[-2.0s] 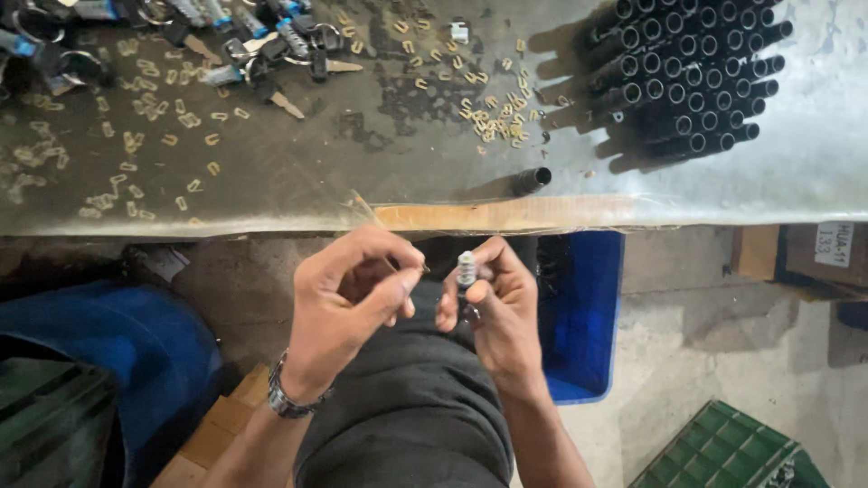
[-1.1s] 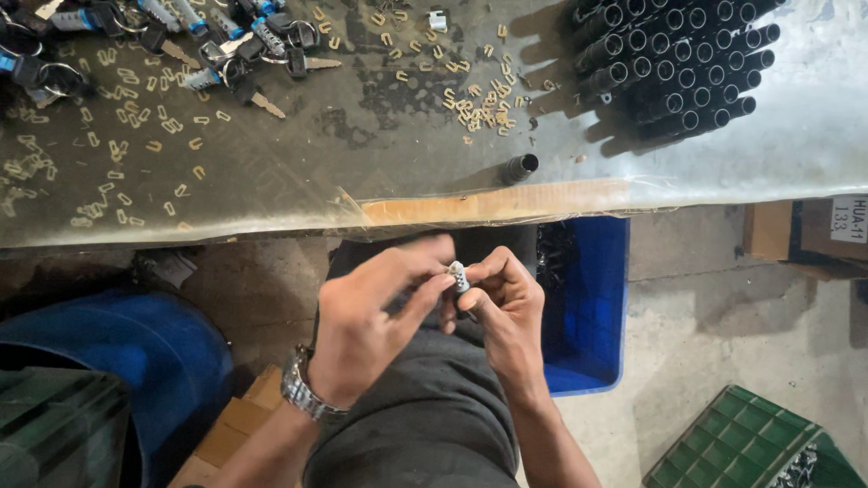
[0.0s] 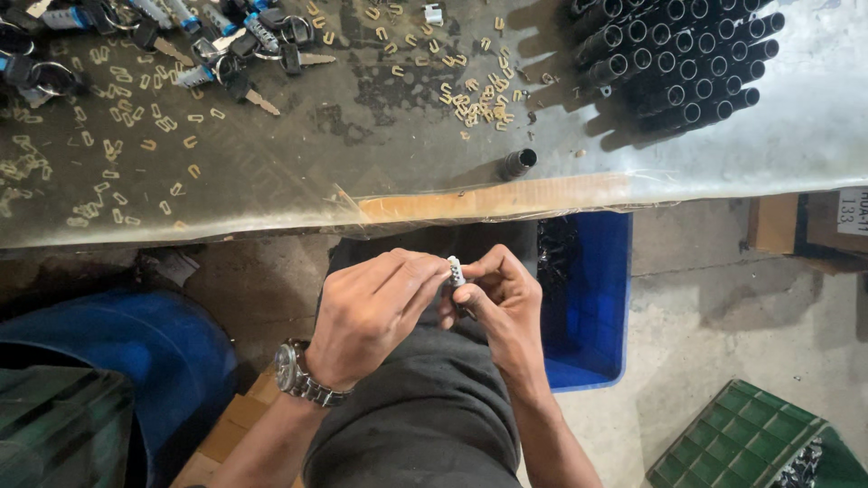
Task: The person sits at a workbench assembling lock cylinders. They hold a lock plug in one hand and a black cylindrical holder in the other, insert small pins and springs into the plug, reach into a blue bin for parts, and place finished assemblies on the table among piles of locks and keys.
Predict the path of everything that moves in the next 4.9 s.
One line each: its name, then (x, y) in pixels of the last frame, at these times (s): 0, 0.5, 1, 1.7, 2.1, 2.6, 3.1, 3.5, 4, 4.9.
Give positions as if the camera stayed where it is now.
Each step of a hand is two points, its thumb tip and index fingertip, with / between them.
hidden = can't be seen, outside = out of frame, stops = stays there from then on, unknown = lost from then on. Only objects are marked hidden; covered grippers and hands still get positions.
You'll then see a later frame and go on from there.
silver and blue lock plug with keys: (457, 274) (459, 279) (461, 283) (469, 272) (465, 269) (479, 272) (497, 277) (503, 276) (496, 271) (480, 267)
small brass U-shaped clip: hidden hidden (453, 274) (438, 256) hidden hidden hidden hidden hidden hidden
left hand: (441, 279)/(440, 262) (443, 283)/(440, 270) (445, 284)/(444, 267) (419, 257)/(426, 250) (393, 189)/(392, 182) (451, 173)/(473, 154) (501, 121)/(532, 126) (483, 158)/(507, 142) (440, 222)/(443, 208) (384, 180)/(386, 162)
right hand: (455, 283)/(469, 280) (457, 289)/(471, 284) (458, 292)/(472, 284) (486, 280)/(480, 270) (480, 276)/(473, 267) (491, 281)/(483, 268) (509, 286)/(498, 277) (517, 285)/(502, 277) (510, 278)/(500, 277) (494, 274)/(488, 273)

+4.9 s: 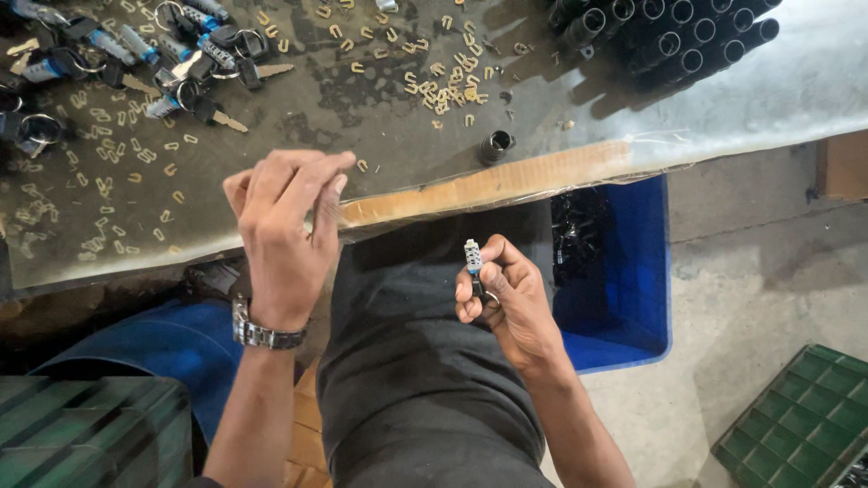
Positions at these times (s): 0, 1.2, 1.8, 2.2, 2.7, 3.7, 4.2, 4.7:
silver and blue lock plug with keys: (473, 259) (456, 271) (458, 273) (460, 280) (415, 283) (444, 290) (468, 295) (482, 306)
black cylindrical lock housing: (495, 146) (495, 146) (495, 146) (495, 146) (495, 146) (517, 295) (514, 296) (502, 306)
small brass U-shaped clip: (362, 165) (446, 260) hidden hidden hidden hidden hidden hidden
left hand: (354, 183)/(351, 166) (434, 269)/(430, 255) (438, 270)/(439, 261) (446, 286)/(447, 251) (419, 291)/(420, 272) (436, 304)/(449, 304) (457, 305)/(461, 311) (455, 327)/(457, 318)
right hand: (487, 265)/(484, 264) (470, 276)/(467, 276) (461, 282)/(469, 279) (467, 289)/(474, 282) (504, 216)/(533, 196) (555, 280)/(532, 273) (546, 273)/(531, 276) (510, 269)/(513, 286)

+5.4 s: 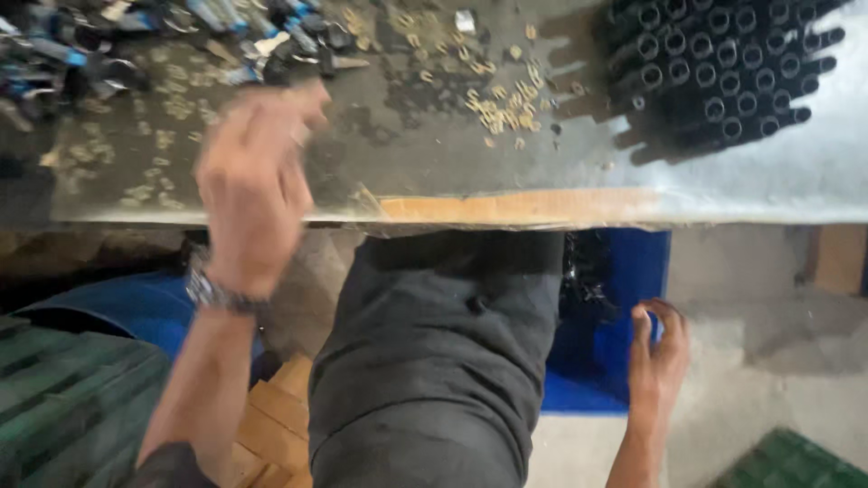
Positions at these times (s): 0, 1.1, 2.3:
silver and blue lock plug with keys: hidden (431, 200) (518, 289)
left hand: (296, 157)/(323, 116) (420, 215)/(409, 209) (471, 253)/(474, 238)
right hand: (642, 306)/(643, 302) (473, 274)/(451, 241) (517, 309)/(523, 287)

